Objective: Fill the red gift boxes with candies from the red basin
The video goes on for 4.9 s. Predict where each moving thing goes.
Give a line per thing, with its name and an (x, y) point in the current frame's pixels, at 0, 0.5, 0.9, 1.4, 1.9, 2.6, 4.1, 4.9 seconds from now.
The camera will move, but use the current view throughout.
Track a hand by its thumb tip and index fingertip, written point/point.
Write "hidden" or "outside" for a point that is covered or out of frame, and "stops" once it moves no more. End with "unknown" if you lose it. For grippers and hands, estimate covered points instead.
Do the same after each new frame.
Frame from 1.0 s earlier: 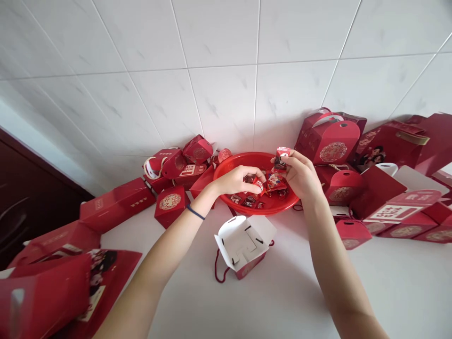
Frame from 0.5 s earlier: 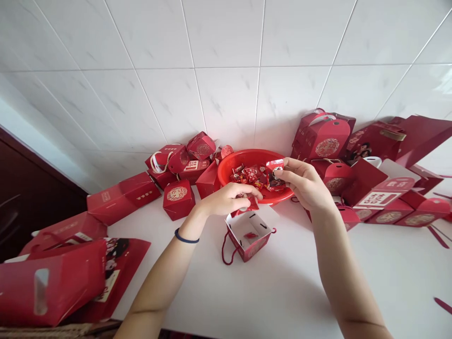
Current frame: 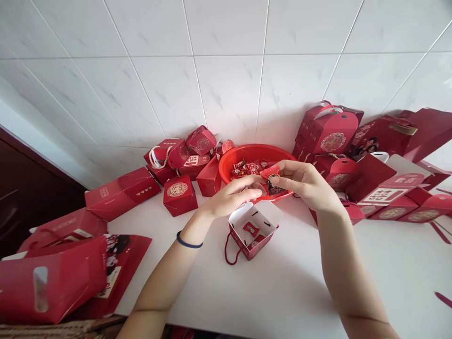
red gift box with red cord handle: (251, 231) (251, 231) (251, 231) (251, 233) (251, 237) (263, 238) (282, 234) outside
bunch of red and dark wrapped candies: (272, 178) (265, 190) (252, 237) (252, 237) hidden hidden hidden hidden
left hand: (262, 192)/(267, 193) (250, 207)/(256, 208) (233, 221)/(236, 218) (235, 224)/(245, 209) (244, 232)/(244, 223) (264, 241)/(258, 230) (266, 242)/(283, 216) (271, 221)/(279, 213)
right hand: (271, 179)/(266, 178) (262, 193)/(259, 192) (259, 201)/(254, 200) (268, 232)/(266, 216) (262, 239)/(257, 232) (262, 257)/(275, 220) (280, 245)/(286, 219) outside

